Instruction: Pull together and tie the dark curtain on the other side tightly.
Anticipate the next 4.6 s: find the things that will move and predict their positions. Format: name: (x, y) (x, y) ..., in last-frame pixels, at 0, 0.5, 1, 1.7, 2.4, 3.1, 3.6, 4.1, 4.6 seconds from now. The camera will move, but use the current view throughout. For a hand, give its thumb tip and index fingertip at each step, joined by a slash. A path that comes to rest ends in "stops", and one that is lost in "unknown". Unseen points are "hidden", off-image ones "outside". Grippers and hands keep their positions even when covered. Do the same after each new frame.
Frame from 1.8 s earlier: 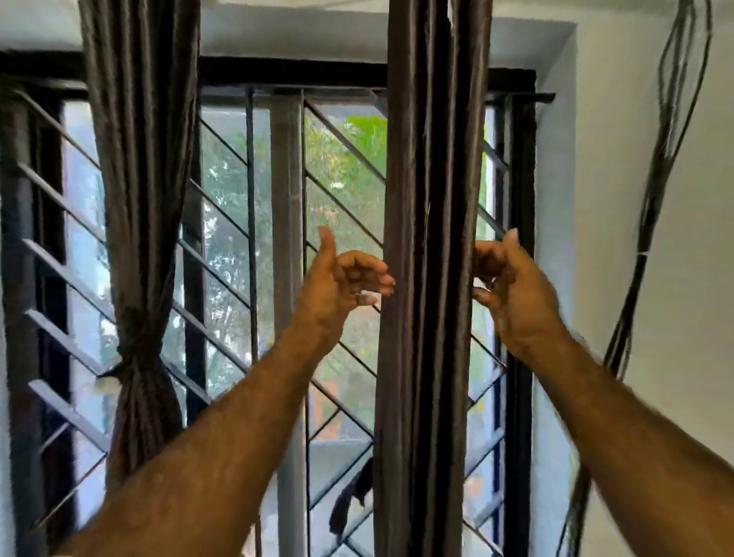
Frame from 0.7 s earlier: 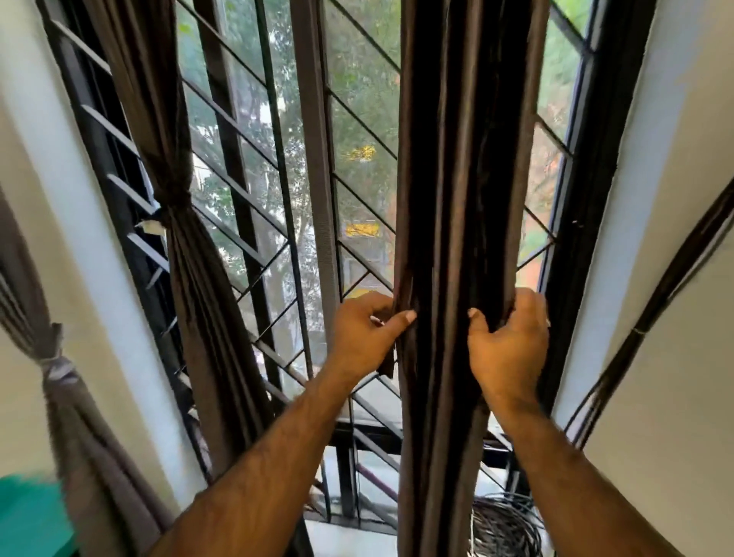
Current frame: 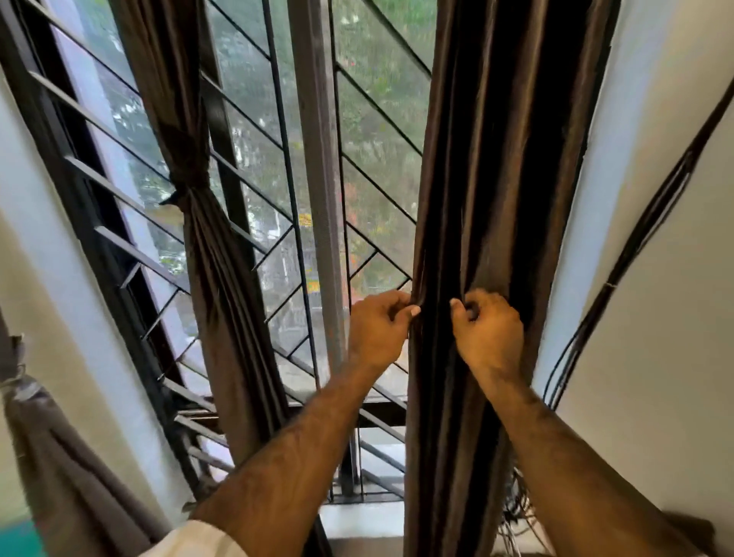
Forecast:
dark brown curtain: (473, 264) (468, 295) (483, 300) (487, 300) (478, 298) (476, 307) (465, 306) (466, 300) (442, 308)
left hand: (415, 308)/(415, 309) (432, 328)/(425, 328) (458, 347)/(458, 340) (438, 347)/(434, 347) (434, 350)/(430, 343) (441, 347)/(446, 346) (446, 355)/(445, 353) (437, 352)/(440, 351) (421, 349)/(417, 349)
right hand: (456, 299)/(467, 302) (451, 343)/(453, 336) (461, 368)/(459, 359) (477, 353)/(476, 349) (439, 380)/(436, 372) (507, 350)/(511, 351) (456, 378)/(450, 367) (474, 372)/(462, 359) (469, 352)/(472, 352)

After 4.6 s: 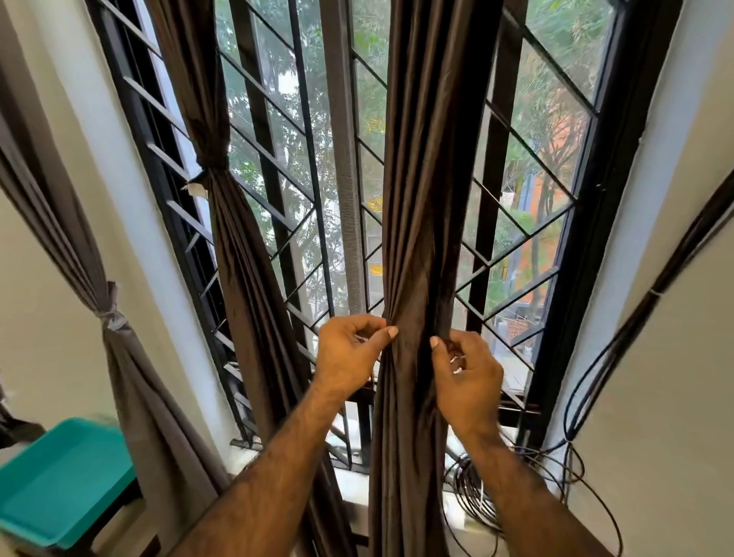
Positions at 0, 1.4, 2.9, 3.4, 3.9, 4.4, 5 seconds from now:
dark brown curtain: (419, 293) (421, 300) (431, 305) (427, 306) (411, 306) (402, 305) (398, 311)
left hand: (391, 329)/(388, 329) (409, 344)/(401, 345) (411, 338)/(408, 339) (406, 338)/(399, 344) (386, 327)/(375, 335) (378, 326)/(369, 326) (383, 341)/(372, 339)
right hand: (440, 339)/(442, 340) (428, 336)/(426, 332) (417, 396)/(417, 372) (426, 382)/(421, 363) (434, 354)/(437, 350) (394, 359)/(396, 352) (375, 389)/(377, 358)

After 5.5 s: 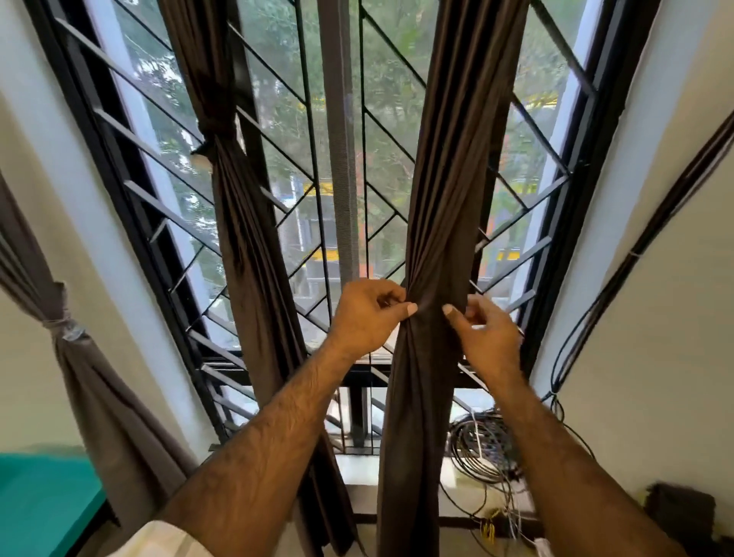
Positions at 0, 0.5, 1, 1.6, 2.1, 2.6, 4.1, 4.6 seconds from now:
dark fabric tieback strap: (426, 282) (426, 282) (426, 282) (426, 282) (426, 282) (426, 282) (426, 282) (471, 283)
left hand: (410, 309)/(405, 307) (421, 302)/(415, 309) (436, 308)/(429, 313) (428, 311)/(426, 302) (412, 296)/(410, 289) (435, 302)/(444, 296) (420, 300)/(430, 278) (420, 286)/(420, 275)
right hand: (449, 306)/(459, 309) (452, 331)/(451, 320) (450, 341)/(439, 315) (462, 307)/(466, 291) (445, 327)/(446, 324) (442, 328)/(436, 312) (459, 309)/(457, 308) (452, 306)/(459, 303)

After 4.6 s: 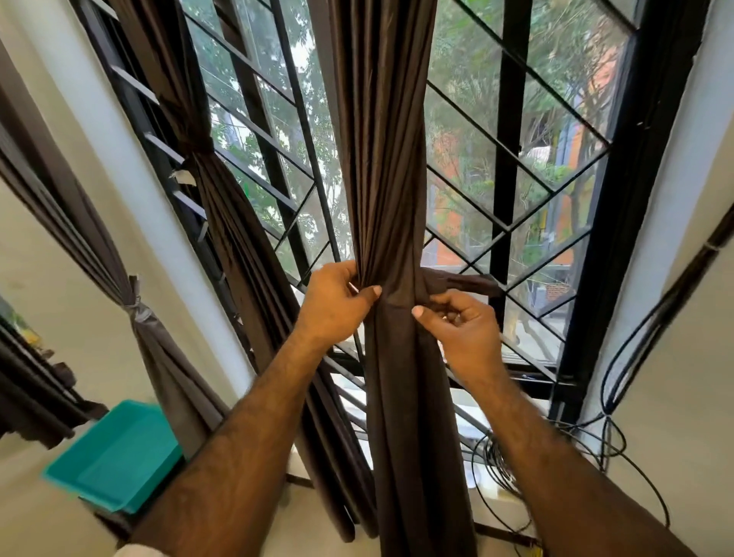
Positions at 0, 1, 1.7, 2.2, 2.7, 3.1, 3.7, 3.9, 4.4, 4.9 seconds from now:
dark brown curtain: (392, 276) (418, 273) (423, 266) (429, 269) (423, 263) (430, 262) (435, 263) (434, 269) (431, 274) (450, 267)
dark fabric tieback strap: (456, 283) (471, 267) (465, 302) (468, 302) (447, 308) (455, 305) (471, 298) (472, 301) (474, 312) (464, 302)
left hand: (377, 288)/(382, 276) (411, 305)/(409, 278) (420, 304)/(398, 277) (430, 300)/(410, 302) (415, 286)/(393, 281) (410, 294)/(405, 283) (419, 296)/(425, 291) (428, 300)/(424, 302) (417, 298)/(404, 309) (410, 310)/(426, 295)
right hand: (416, 310)/(422, 307) (430, 300)/(433, 294) (436, 293)/(434, 295) (438, 294)/(440, 291) (425, 298)/(429, 295) (430, 298)/(429, 291) (448, 296)/(444, 286) (453, 298)/(445, 290) (457, 297)/(455, 294) (455, 288)/(467, 297)

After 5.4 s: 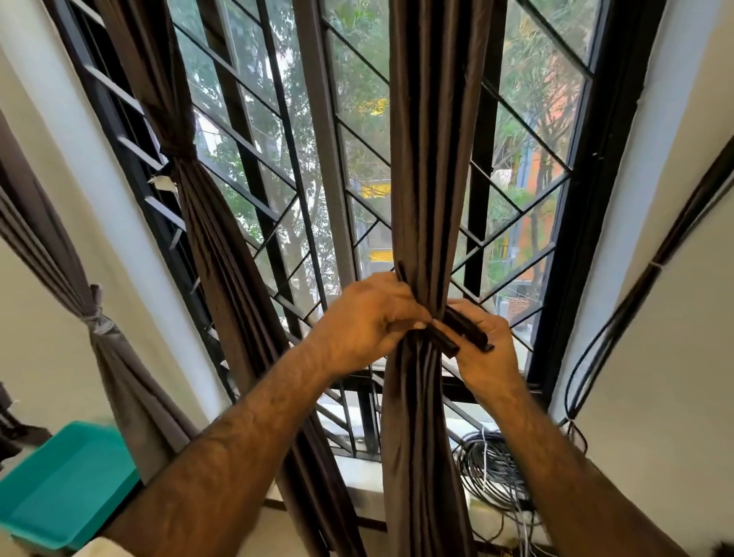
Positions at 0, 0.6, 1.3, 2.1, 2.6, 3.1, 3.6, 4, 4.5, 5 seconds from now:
dark brown curtain: (424, 276) (426, 248) (430, 264) (465, 275) (470, 258) (466, 251) (418, 277) (395, 282) (392, 277) (389, 285)
dark fabric tieback strap: (453, 328) (453, 334) (426, 302) hidden hidden hidden (345, 359) hidden hidden hidden
left hand: (416, 317)/(429, 312) (433, 301)/(442, 301) (427, 260)/(420, 269) (433, 292)/(422, 292) (428, 301)/(430, 264) (422, 283)/(410, 289) (370, 303)/(367, 303) (337, 297)/(337, 304) (325, 289)/(334, 291) (324, 294)/(325, 294)
right hand: (433, 322)/(428, 308) (421, 332)/(429, 316) (428, 297)/(426, 296) (466, 303)/(476, 295) (446, 301)/(453, 289) (447, 299)/(469, 282) (387, 326)/(388, 316) (362, 355)/(351, 331) (349, 329)/(355, 323) (344, 361)/(342, 337)

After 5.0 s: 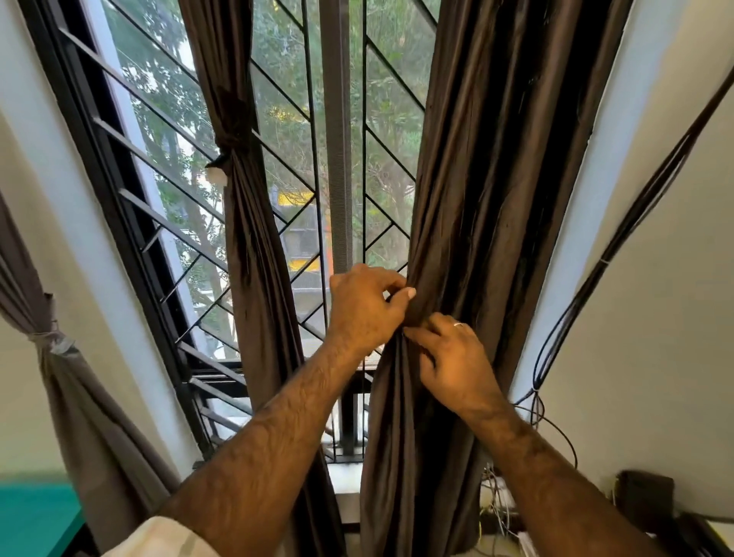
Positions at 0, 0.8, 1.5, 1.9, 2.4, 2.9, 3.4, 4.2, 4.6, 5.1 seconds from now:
dark brown curtain: (470, 276) (472, 277) (458, 280) (459, 277) (491, 272) (489, 279) (476, 276) (479, 282) (481, 280) (494, 282)
left hand: (412, 285)/(409, 286) (411, 290)/(407, 289) (402, 279)/(397, 285) (426, 283)/(418, 286) (472, 295)/(468, 296) (470, 285)/(456, 293) (461, 286)/(453, 293) (467, 290)/(460, 295) (456, 285)/(451, 296) (472, 289)/(463, 300)
right hand: (423, 346)/(410, 326) (432, 317)/(434, 315) (488, 305)/(507, 290) (478, 307)/(488, 306) (474, 318)/(467, 313) (504, 297)/(516, 272) (499, 301)/(500, 294) (481, 298)/(483, 292) (494, 291)/(504, 277) (499, 301)/(516, 287)

